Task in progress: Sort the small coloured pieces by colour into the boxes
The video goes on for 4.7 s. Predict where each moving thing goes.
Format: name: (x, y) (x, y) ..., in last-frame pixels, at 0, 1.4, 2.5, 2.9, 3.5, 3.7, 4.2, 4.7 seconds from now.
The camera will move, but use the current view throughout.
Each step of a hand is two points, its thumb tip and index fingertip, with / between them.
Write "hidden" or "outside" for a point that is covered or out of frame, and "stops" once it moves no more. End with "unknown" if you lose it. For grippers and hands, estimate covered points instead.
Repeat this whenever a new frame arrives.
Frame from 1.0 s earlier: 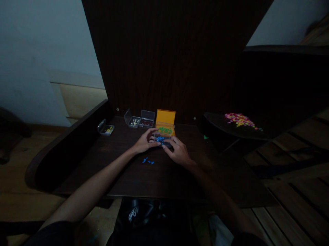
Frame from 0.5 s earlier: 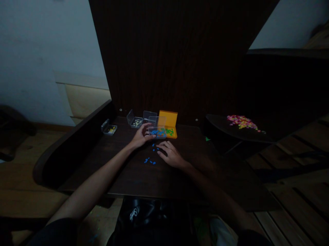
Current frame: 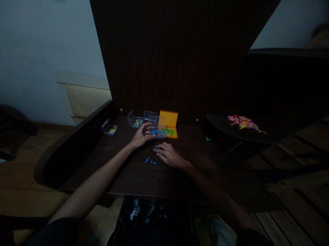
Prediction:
clear plastic box of blue pieces: (157, 133) (167, 144) stops
left hand: (156, 137)/(152, 125) (166, 150)/(165, 135) (166, 150)/(165, 135) (166, 150)/(165, 136) (165, 149)/(165, 135) stops
right hand: (157, 155)/(152, 151) (169, 144)/(165, 145) (174, 147)/(165, 149) (173, 143)/(168, 143) stops

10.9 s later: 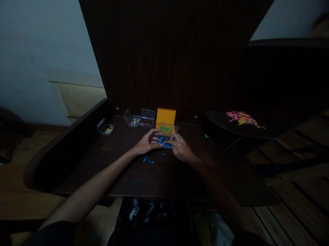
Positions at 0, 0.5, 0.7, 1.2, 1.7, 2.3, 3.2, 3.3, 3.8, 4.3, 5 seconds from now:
right hand: (172, 144)/(164, 143) (173, 144)/(166, 142) (173, 144)/(166, 144) (174, 144)/(168, 144) (172, 144)/(166, 145) (173, 143)/(166, 143) (172, 144)/(163, 141) (172, 144)/(163, 141) (171, 145)/(164, 144) (172, 145)/(164, 143) (167, 151)/(164, 152)

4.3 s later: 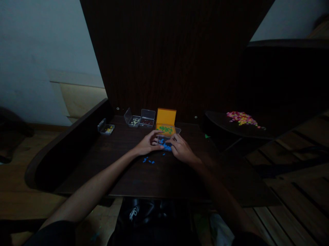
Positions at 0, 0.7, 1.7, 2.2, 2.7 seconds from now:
left hand: (164, 149)/(163, 133) (161, 146)/(160, 131) (159, 144)/(159, 130) (164, 149)/(165, 136) (163, 148)/(164, 134)
right hand: (172, 145)/(165, 143) (167, 151)/(165, 152) (167, 147)/(166, 147) (170, 146)/(167, 145) (172, 146)/(167, 144)

